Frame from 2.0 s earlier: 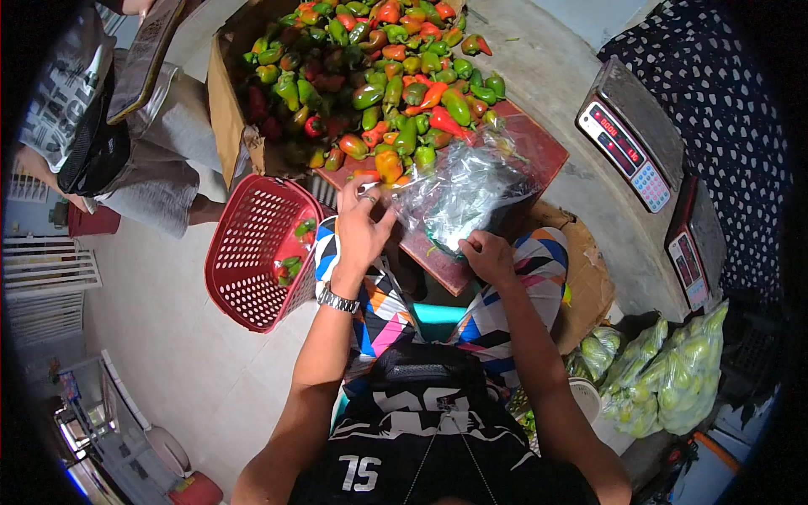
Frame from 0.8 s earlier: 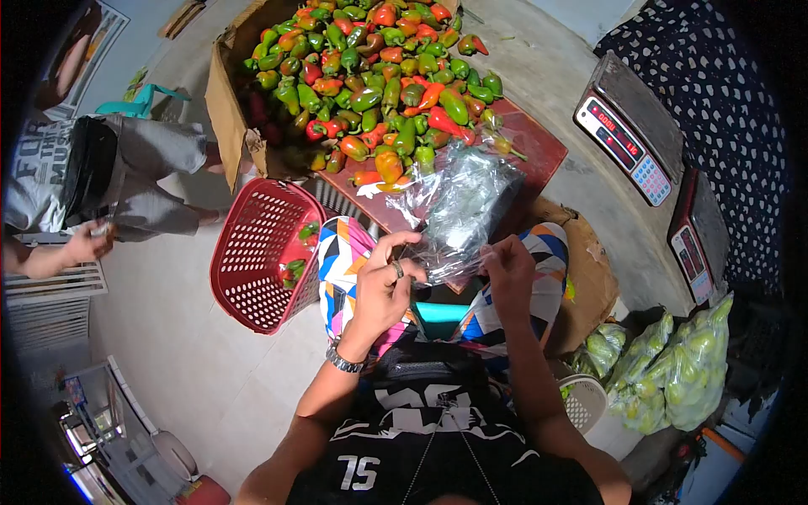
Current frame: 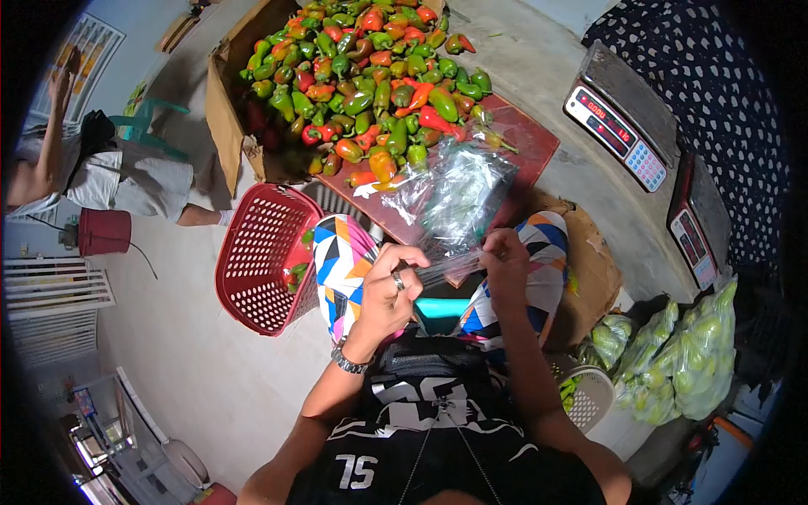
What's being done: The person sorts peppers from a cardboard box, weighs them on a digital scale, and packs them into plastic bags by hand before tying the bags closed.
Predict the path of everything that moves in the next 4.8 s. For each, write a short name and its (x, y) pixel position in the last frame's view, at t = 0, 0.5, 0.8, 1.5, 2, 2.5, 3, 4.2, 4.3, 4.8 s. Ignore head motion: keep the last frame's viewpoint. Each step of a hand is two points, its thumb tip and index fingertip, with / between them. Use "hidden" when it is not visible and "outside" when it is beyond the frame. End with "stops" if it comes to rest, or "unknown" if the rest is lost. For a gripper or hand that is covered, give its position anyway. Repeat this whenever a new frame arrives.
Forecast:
clear plastic bag: (449, 252) (446, 258) (444, 238) (425, 222) (424, 220) (426, 218) (424, 219) (423, 221) stops
plump orange-green pepper: (443, 104) (443, 104) (443, 104) (443, 104) (443, 95) (467, 95) (465, 92) (462, 93) (462, 92) (546, 94)
left hand: (415, 287)/(414, 291) (403, 265)/(427, 243) (407, 245)/(426, 223) (410, 222)/(409, 221) (416, 219)/(405, 221) stops
right hand: (482, 255)/(487, 250) (483, 264)/(466, 256) (481, 245)/(465, 225) (448, 123)/(449, 111) (439, 102)/(451, 79) (456, 102)/(452, 95) (476, 84)/(460, 76) (461, 106)/(456, 89) (460, 106)/(457, 89) (535, 116)/(540, 92)

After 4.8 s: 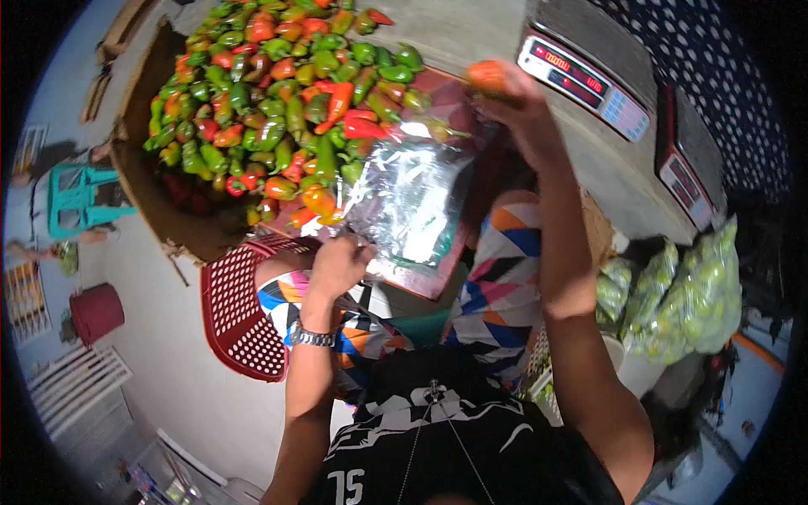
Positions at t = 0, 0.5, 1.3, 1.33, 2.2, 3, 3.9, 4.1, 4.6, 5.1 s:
clear plastic bag: (379, 252) (382, 256) (378, 261) (378, 261) (378, 262) (387, 250) (391, 251) (389, 250) (386, 251) (396, 254)
plump orange-green pepper: (490, 80) (569, 234) hidden hidden (555, 210) stops
small brown cardboard box: (595, 227) (595, 227) (566, 235) (566, 235) (575, 235) (573, 214) stops
red pepper: (364, 129) (364, 129) (364, 129) (364, 129) (364, 129) (354, 125) (403, 111) (428, 105) (393, 133) (437, 151)
tapered orange-red pepper: (338, 102) (338, 102) (338, 102) (338, 102) (338, 102) (338, 102) (338, 102) (338, 102) (335, 108) (398, 127)
right hand: (481, 103)/(481, 66) (565, 244)/(575, 239) (571, 151)/(589, 163) (572, 151)/(591, 163) (621, 176)/(641, 179) (358, 132)/(369, 116) (403, 84)/(391, 87) (423, 86)/(413, 81) (352, 104)/(333, 88) (409, 103)/(393, 103)

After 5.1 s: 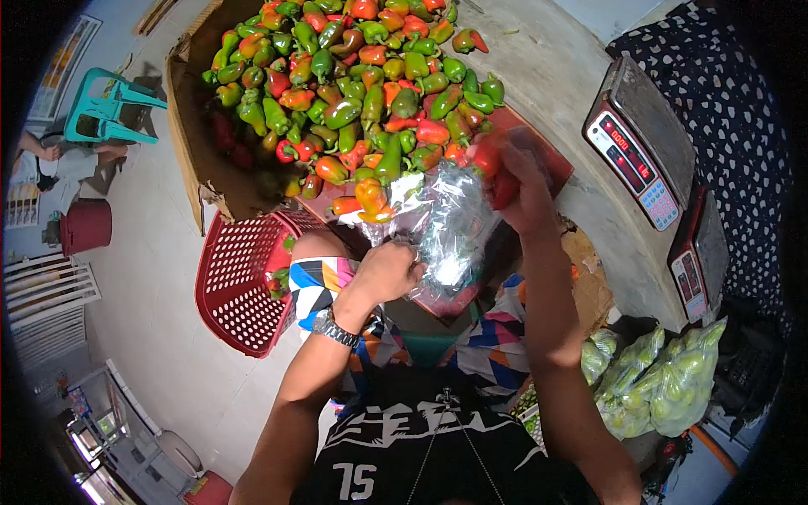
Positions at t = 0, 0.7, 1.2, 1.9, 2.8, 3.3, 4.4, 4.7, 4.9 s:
red pepper: (504, 189) (524, 177) (662, 126) (681, 143) (670, 131) hidden (672, 138) stops
tapered orange-red pepper: (487, 158) (532, 136) (671, 114) (657, 117) stops
pointed green pepper: (390, 160) (390, 160) (390, 160) (390, 160) (390, 160) (390, 160) (489, 139) (533, 138) (521, 149)
right hand: (507, 141)/(486, 132) (553, 125)/(515, 125) (657, 107)/(666, 121) (679, 105)/(678, 126) (662, 135)/(675, 129) (671, 128)/(686, 119) (512, 100)/(496, 110) (538, 99)/(529, 107) (504, 99)/(506, 122)

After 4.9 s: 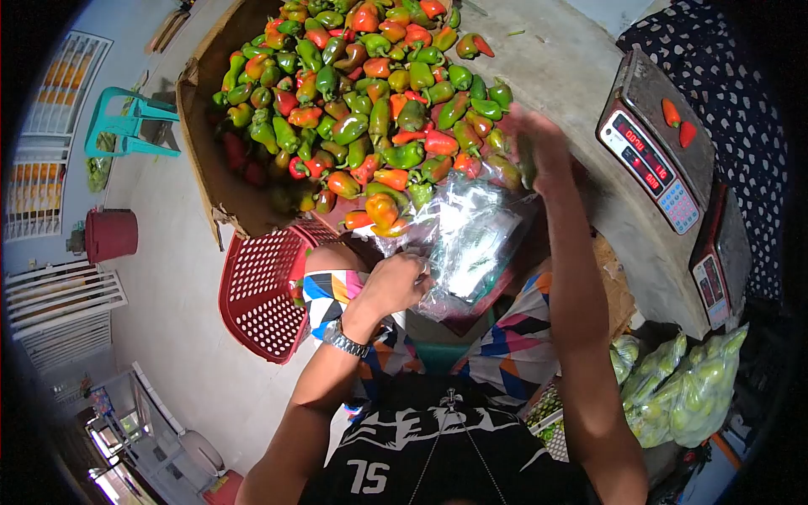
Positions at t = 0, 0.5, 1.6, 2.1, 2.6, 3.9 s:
pointed green pepper: (526, 158) hidden (474, 176) (474, 178) (669, 189) (668, 270)
yellow-orange pepper: (383, 210) (377, 211) (461, 131) (459, 127) (687, 145) (704, 159)
right hand: (505, 107)/(509, 130) (378, 233)/(376, 198) (492, 104)/(454, 120) (479, 106)/(454, 125) (703, 156)/(684, 139) (677, 239)/(668, 247)

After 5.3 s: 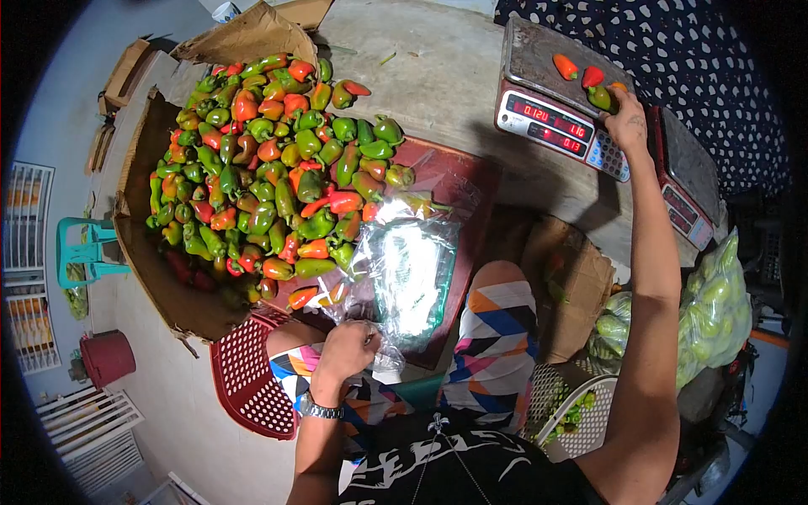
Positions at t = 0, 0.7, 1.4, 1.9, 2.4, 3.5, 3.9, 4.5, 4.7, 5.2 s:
pointed green pepper: (601, 98) (603, 104) (603, 104) (598, 100) (580, 102) (334, 173) stops
green pepper with red patch: (263, 217) (263, 217) (263, 217) (263, 217) (263, 217) (270, 223) (273, 225) (388, 181) (515, 105) (599, 95)
right hand: (605, 113)/(610, 86) (621, 133)/(630, 104) (618, 131)/(627, 102) (605, 112)/(611, 88) (562, 108)/(578, 99) (271, 227)/(246, 228) (269, 224)/(262, 205) (392, 142)/(372, 159) (536, 93)/(511, 91) (595, 100)/(607, 83)

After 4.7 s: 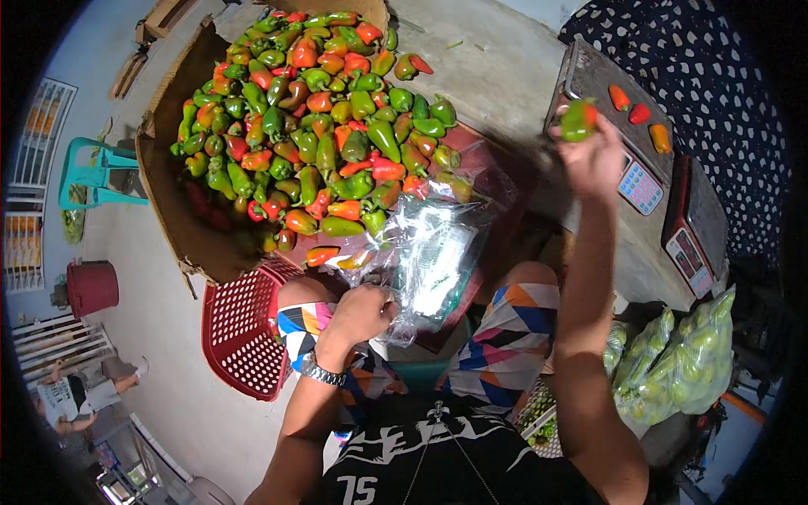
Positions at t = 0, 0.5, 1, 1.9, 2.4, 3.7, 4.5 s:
tapered orange-red pepper: (619, 97) (619, 97) (619, 97) (619, 97) (619, 97) (467, 74) (310, 198)
green pepper with red patch: (578, 120) (644, 131) stops
right hand: (597, 115)/(575, 106) (638, 135)/(652, 123) (645, 138)/(664, 127) (515, 275)/(522, 269) (650, 135)/(663, 132) (480, 63)/(458, 59) (370, 150)/(368, 135)

